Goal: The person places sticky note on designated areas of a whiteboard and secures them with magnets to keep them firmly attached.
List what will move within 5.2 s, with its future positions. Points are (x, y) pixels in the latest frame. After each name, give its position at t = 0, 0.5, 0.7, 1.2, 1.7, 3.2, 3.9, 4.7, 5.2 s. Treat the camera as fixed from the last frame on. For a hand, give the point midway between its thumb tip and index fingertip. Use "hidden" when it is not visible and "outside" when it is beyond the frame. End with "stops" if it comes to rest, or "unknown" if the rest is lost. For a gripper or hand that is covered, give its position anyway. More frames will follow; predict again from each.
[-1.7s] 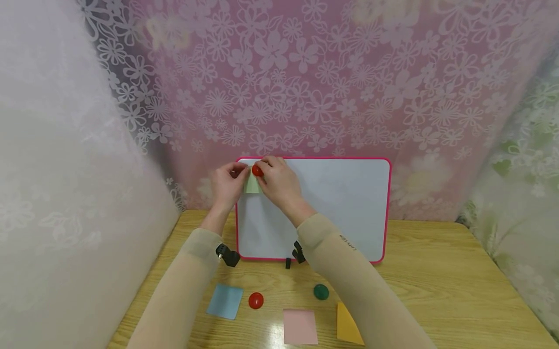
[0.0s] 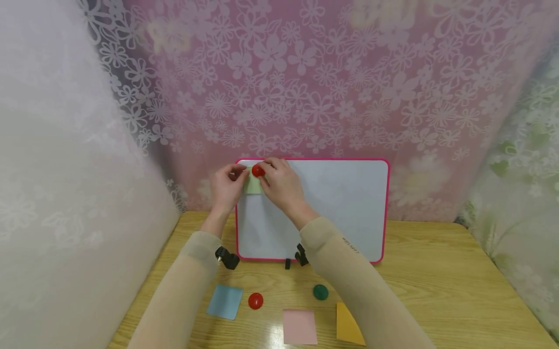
left hand: (253, 170) (253, 172) (254, 173) (258, 180) (264, 186) (270, 208) (272, 230) (270, 251) (261, 264)
right hand: (266, 171) (269, 172) (270, 173) (275, 176) (274, 182) (289, 202) (301, 221) (310, 240) (320, 254)

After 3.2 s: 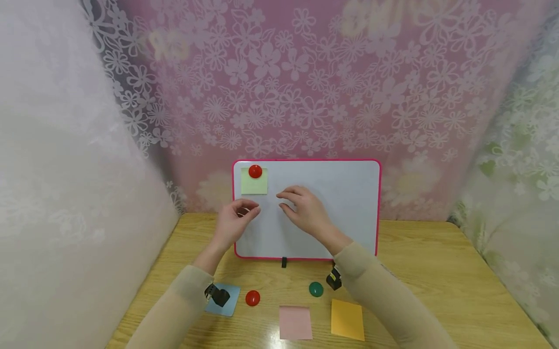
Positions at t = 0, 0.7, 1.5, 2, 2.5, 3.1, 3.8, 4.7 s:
left hand: (266, 208) (268, 229) (266, 249) (258, 262) (248, 274) (238, 282) (233, 286) (229, 285)
right hand: (284, 202) (296, 220) (305, 239) (315, 252) (321, 265) (341, 271) (360, 283) (365, 290)

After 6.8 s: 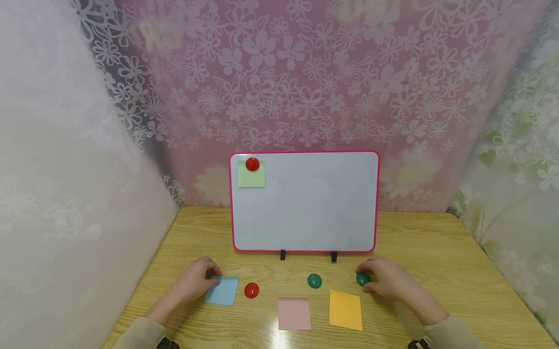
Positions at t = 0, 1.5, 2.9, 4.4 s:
blue sticky note: (222, 291) (222, 290) (226, 282) (234, 279)
left hand: (227, 278) (225, 274) (226, 267) (232, 265)

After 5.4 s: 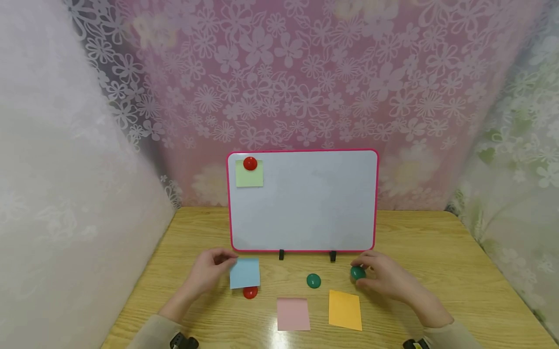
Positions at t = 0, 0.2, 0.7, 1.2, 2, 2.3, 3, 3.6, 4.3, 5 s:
blue sticky note: (245, 273) (247, 272) (253, 269) (257, 267) (267, 258) (273, 250) (280, 231) (285, 218) (287, 213) (288, 202)
green round magnet: (358, 273) (358, 272) (355, 270) (352, 268) (342, 266) (337, 257) (328, 235) (322, 222) (318, 216) (314, 208)
left hand: (243, 258) (245, 258) (250, 256) (254, 253) (264, 245) (270, 237) (277, 218) (282, 205) (284, 199) (285, 190)
right hand: (358, 274) (358, 273) (356, 271) (353, 269) (344, 268) (339, 260) (330, 239) (324, 226) (321, 220) (315, 212)

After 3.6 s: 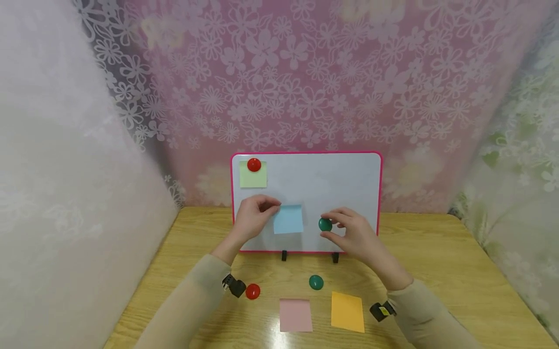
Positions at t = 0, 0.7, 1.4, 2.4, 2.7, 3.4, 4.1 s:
blue sticky note: (288, 219) (291, 214) (291, 203) (293, 187) (292, 183) (287, 179) (286, 177)
green round magnet: (325, 224) (321, 218) (317, 210) (308, 189) (306, 180) (296, 170) (293, 167)
left hand: (286, 206) (287, 200) (288, 191) (292, 175) (292, 168) (289, 166) (287, 163)
right hand: (327, 227) (324, 221) (319, 213) (310, 191) (308, 182) (298, 171) (296, 168)

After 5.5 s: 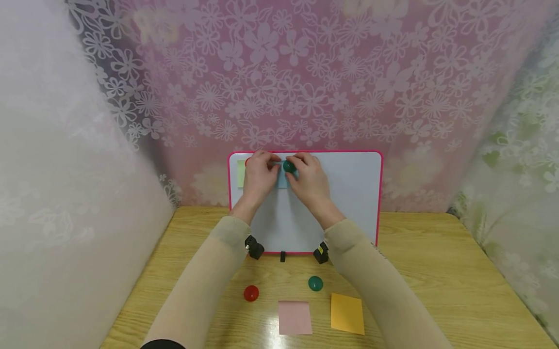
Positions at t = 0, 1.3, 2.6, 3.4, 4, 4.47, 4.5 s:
left hand: (285, 163) (284, 168) (291, 204) (283, 230) (279, 255) (270, 270) (270, 271)
right hand: (294, 165) (298, 166) (310, 194) (318, 223) (327, 256) (341, 274) (341, 275)

